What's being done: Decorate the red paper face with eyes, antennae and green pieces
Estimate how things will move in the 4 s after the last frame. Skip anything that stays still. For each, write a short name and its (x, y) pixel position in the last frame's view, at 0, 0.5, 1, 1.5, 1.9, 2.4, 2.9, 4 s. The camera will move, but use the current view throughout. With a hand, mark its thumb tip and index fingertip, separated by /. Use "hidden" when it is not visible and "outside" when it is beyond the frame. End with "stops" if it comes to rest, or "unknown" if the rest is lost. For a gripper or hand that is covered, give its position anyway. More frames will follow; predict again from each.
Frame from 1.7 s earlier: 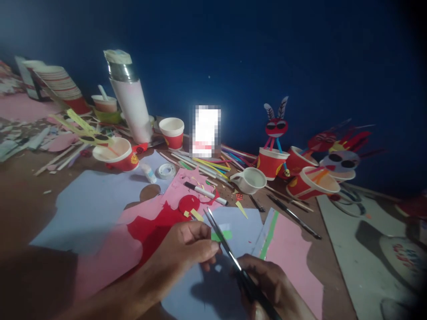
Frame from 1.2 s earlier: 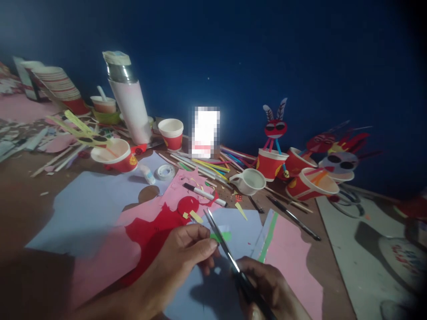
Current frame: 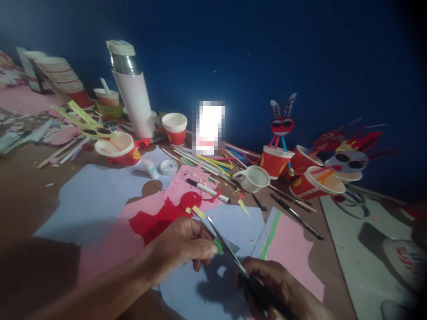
black-handled scissors: (243, 270) (244, 274) (245, 262) (245, 266) (244, 268) (243, 268) hidden (258, 249)
small green paper piece with pink back: (218, 246) (218, 251) (222, 236) (218, 238) (219, 240) (219, 241) (218, 241) (224, 256)
left hand: (217, 250)/(211, 256) (214, 255)/(210, 261) (221, 245)/(215, 257) (221, 243)/(218, 257) (219, 245)/(216, 258) (219, 249)/(215, 260) (218, 249)/(216, 259) (223, 262)/(219, 273)
right hand: outside/(241, 298) outside/(241, 297) (262, 312)/(243, 288) (250, 318)/(240, 288) (257, 319)/(240, 292) outside/(237, 288) unknown

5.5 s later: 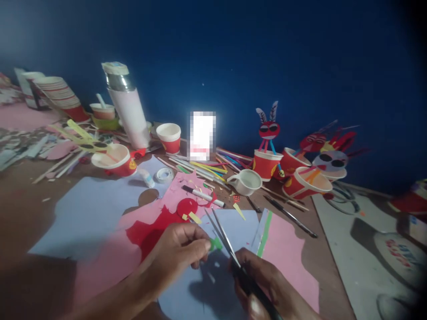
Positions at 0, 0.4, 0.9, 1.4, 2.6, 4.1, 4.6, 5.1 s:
black-handled scissors: (236, 263) (233, 269) (232, 268) (235, 270) (251, 249) (253, 218) stops
small green paper piece with pink back: (216, 244) (214, 241) (214, 242) (213, 244) (218, 242) (242, 260) (231, 273) (228, 278)
left hand: (211, 244)/(208, 253) (210, 242)/(208, 253) (210, 244)/(210, 256) (211, 244)/(209, 256) (214, 237)/(216, 252) (237, 271)/(233, 265) (224, 270)/(219, 276) (198, 243)/(204, 248)
right hand: (242, 300)/(234, 283) (230, 306)/(230, 290) (236, 303)/(234, 292) (232, 309)/(236, 297) (248, 271)/(244, 252) (249, 261)/(243, 266) (236, 282)/(230, 278) (236, 281)/(233, 287)

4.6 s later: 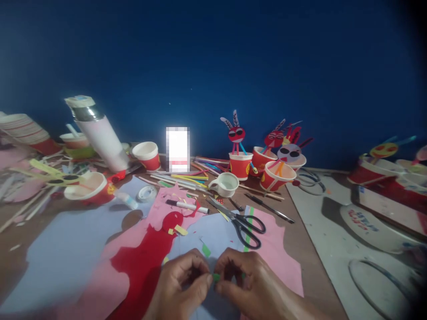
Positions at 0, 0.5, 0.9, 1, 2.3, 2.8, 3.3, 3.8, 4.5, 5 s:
small green paper piece with pink back: (216, 277) (214, 283) hidden hidden hidden (223, 257) (217, 262) (224, 257) hidden hidden
red paper face with eyes and antennae: (173, 222) (173, 222) (172, 223) (173, 223) (190, 240) (209, 255) (210, 266) (202, 264) (199, 281) (204, 279)
left hand: (209, 276)/(205, 284) (180, 255)/(187, 260) (161, 233)/(175, 225) (162, 233)/(175, 225) (182, 232)/(179, 245) (202, 243)/(196, 263) (208, 252)/(203, 250) (196, 253)/(189, 261) (191, 262)/(187, 276) (190, 317)/(200, 311)
right hand: (222, 285)/(216, 283) (221, 284)/(219, 291) (223, 286)/(215, 291) (223, 286)/(215, 290) (227, 273)/(225, 274) (229, 262)/(228, 263) (226, 267)/(227, 271) (229, 262)/(230, 266) (224, 313)/(221, 314) (222, 295)/(216, 299)

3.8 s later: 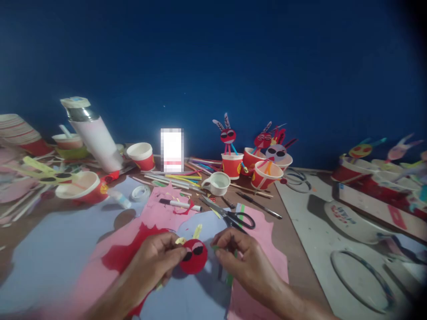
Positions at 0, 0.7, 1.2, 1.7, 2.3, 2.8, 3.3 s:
small green paper piece with pink back: (215, 249) hidden hidden (205, 264) (204, 261) (201, 260) (206, 288)
red paper face with eyes and antennae: (193, 256) (191, 273) stops
left hand: (188, 247)/(182, 255) (183, 256)/(180, 270) (181, 307)/(191, 301) (205, 273)/(202, 281) (204, 262)/(197, 267) (197, 259)/(194, 273) (190, 285)/(207, 287)
right hand: (219, 254)/(220, 257) (214, 303)/(211, 303) (212, 285)/(206, 289) (201, 266)/(210, 268) (207, 262)/(211, 268) (211, 245)/(207, 279) (203, 274)/(208, 284)

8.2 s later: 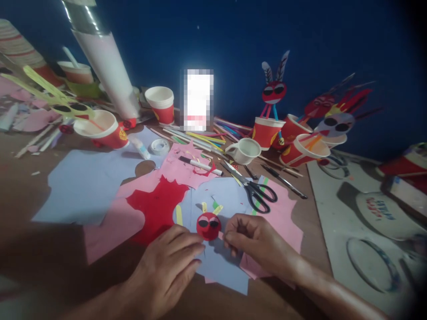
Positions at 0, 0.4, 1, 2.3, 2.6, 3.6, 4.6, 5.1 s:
small green paper piece with pink back: (222, 236) (216, 248) (211, 250) (211, 241) (212, 239) hidden hidden hidden
glue stick: (140, 148) (140, 148) (140, 148) (140, 148) (140, 148) (140, 148) (140, 150) (179, 168)
left hand: (195, 257)/(211, 254) (215, 248)/(214, 254) (207, 244)/(210, 256) (211, 241)/(210, 248) (209, 236)/(209, 251) (162, 195)/(162, 204) (143, 188)/(140, 194) (137, 186)/(133, 185)
right hand: (224, 234)/(231, 242) (217, 247)/(222, 253) (220, 251)/(222, 260) (218, 240)/(216, 250) (216, 242)/(218, 253) (202, 164)/(201, 165) (140, 157)/(146, 143) (172, 172)/(174, 179)

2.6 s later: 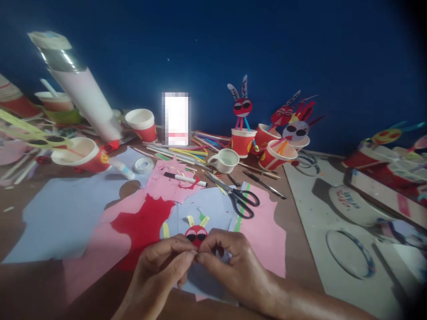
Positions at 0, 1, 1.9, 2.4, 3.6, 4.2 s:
glue stick: (123, 169) (123, 169) (123, 172) (161, 187) (187, 196) (183, 193)
left hand: (193, 251)/(193, 266) (143, 217)/(144, 225) (124, 212)/(122, 218) (118, 210)/(115, 210) (160, 184)/(162, 186) (174, 204)/(176, 207)
right hand: (199, 256)/(201, 267) (186, 178)/(186, 180) (123, 180)/(128, 165) (151, 193)/(154, 199) (190, 207)/(183, 191) (187, 205)/(181, 189)

